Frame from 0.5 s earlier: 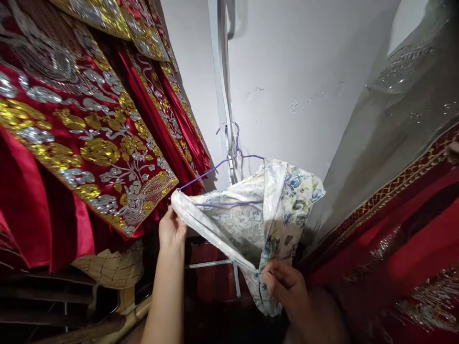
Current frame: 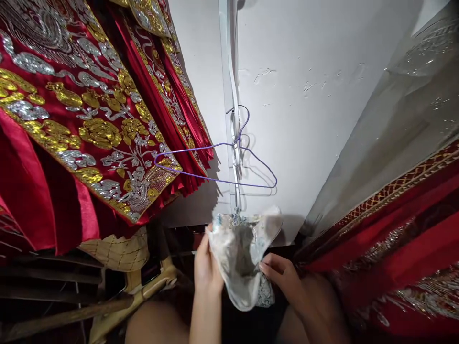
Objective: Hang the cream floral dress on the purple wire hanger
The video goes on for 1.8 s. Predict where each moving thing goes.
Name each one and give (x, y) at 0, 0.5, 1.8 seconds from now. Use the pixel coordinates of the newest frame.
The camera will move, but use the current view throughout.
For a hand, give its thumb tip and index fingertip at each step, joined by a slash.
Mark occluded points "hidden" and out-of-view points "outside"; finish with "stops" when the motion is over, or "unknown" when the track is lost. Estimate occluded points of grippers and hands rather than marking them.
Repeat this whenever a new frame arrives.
cream floral dress: (244, 258) (245, 276) (239, 232)
left hand: (218, 231)/(222, 230) (274, 281)/(283, 262) (174, 215)/(179, 219)
right hand: (259, 265)/(265, 276) (282, 287)/(246, 294) (284, 185)/(284, 189)

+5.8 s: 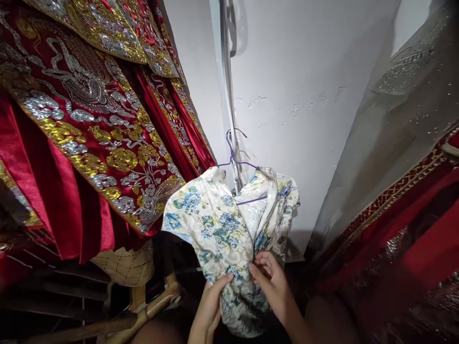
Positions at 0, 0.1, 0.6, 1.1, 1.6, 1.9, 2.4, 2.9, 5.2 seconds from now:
cream floral dress: (233, 239) (231, 238) (228, 235) (229, 225) (245, 226) (247, 225) (241, 223) (243, 228) (266, 292)
left hand: (225, 269)/(225, 259) (232, 274)/(228, 261) (227, 274)/(222, 268) (221, 271)/(204, 263) (252, 274)/(257, 276) (252, 274)/(254, 283) (256, 276)/(256, 285) (237, 194)/(234, 178) (242, 298)/(239, 307)
right hand: (252, 262)/(255, 262) (250, 262)/(251, 264) (247, 268)/(247, 282) (244, 270)/(246, 285) (246, 261)/(250, 279) (246, 240)/(245, 254) (235, 178)/(235, 187) (250, 186)/(251, 195) (271, 256)/(279, 259)

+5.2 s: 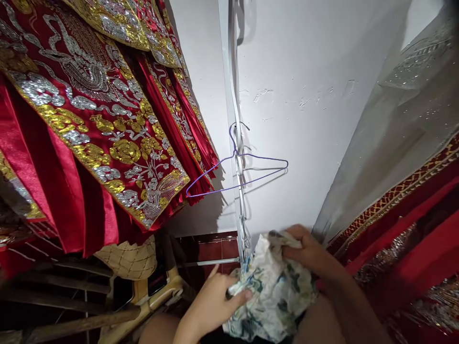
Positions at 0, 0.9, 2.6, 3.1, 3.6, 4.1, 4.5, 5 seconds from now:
cream floral dress: (273, 287) (236, 233) (256, 235) (234, 300) (187, 284) (231, 222) (237, 224) (238, 222)
purple wire hanger: (237, 169) (237, 169) (240, 161) (178, 221) (224, 218) (243, 163) (247, 168) (247, 168)
left hand: (248, 292)/(244, 300) (196, 206)/(199, 200) (204, 176)/(205, 182) (195, 174)/(208, 197) (260, 194)/(260, 194) (217, 232)/(217, 225) (239, 256)/(231, 242) (227, 259)/(210, 252)
right hand: (278, 251)/(286, 254) (273, 202)/(278, 205) (317, 170)/(307, 172) (282, 339)/(236, 265) (271, 242)/(265, 213) (282, 194)/(277, 167) (256, 248)/(259, 251) (257, 259)/(259, 281)

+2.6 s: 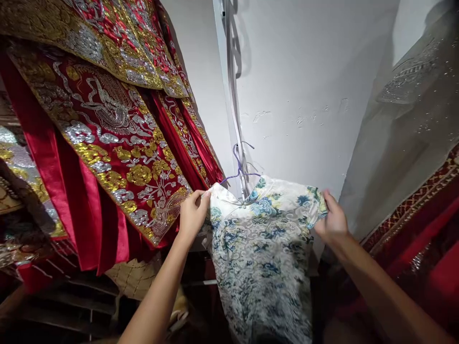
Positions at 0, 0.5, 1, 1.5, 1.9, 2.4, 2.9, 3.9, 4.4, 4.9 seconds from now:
cream floral dress: (262, 253) (239, 324) (193, 305) (236, 239) (242, 241) (243, 239) (261, 229) (253, 231) (251, 228) (261, 228)
purple wire hanger: (242, 179) (185, 241) (228, 236) (245, 181) (249, 186) stops
left hand: (209, 193)/(210, 198) (200, 193)/(213, 214) (262, 211)/(263, 211) (222, 249)/(223, 241) (245, 275)/(237, 260) (233, 279)/(216, 271) (263, 284)/(265, 282) (254, 250)/(256, 245) (243, 192)/(244, 192) (205, 222)/(206, 220)
right hand: (319, 185)/(310, 187) outside/(238, 287) (277, 260)/(270, 229) (285, 210)/(279, 183) (262, 267)/(266, 271) (263, 280)/(267, 304) (263, 282)/(254, 296) (256, 198)/(249, 205) (256, 212)/(254, 218) (264, 258)/(262, 271)

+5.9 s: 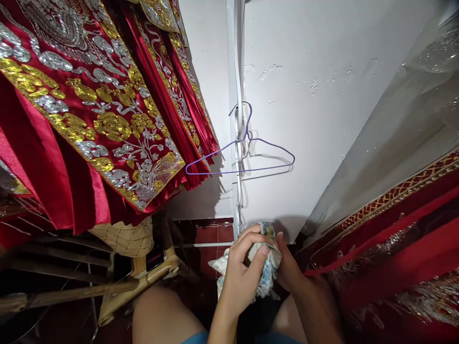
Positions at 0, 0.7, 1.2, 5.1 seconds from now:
cream floral dress: (255, 263) (244, 222) (244, 211) (232, 222)
left hand: (266, 246)/(273, 251) (216, 231)/(210, 233) (200, 193)/(201, 199) (220, 243)/(221, 236)
right hand: (277, 232)/(248, 251) (265, 169)/(268, 172) (279, 178)/(279, 182) (250, 245)/(247, 247)

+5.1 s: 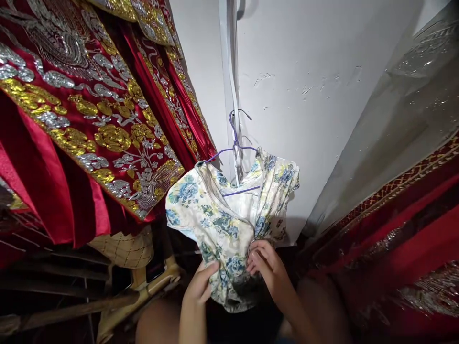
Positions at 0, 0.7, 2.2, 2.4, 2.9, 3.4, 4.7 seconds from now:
cream floral dress: (233, 227) (231, 224) (245, 215) (246, 211) (237, 208) (248, 206) (253, 243)
left hand: (222, 250)/(223, 242) (216, 243)/(214, 240) (251, 255)/(249, 265) (252, 249)/(250, 251) (221, 161)/(222, 163) unknown
right hand: (253, 250)/(249, 252) (253, 246)/(255, 258) (243, 170)/(240, 173) (245, 173)/(241, 176) (242, 187)/(242, 192) (252, 221)/(253, 231) (273, 237)/(275, 248)

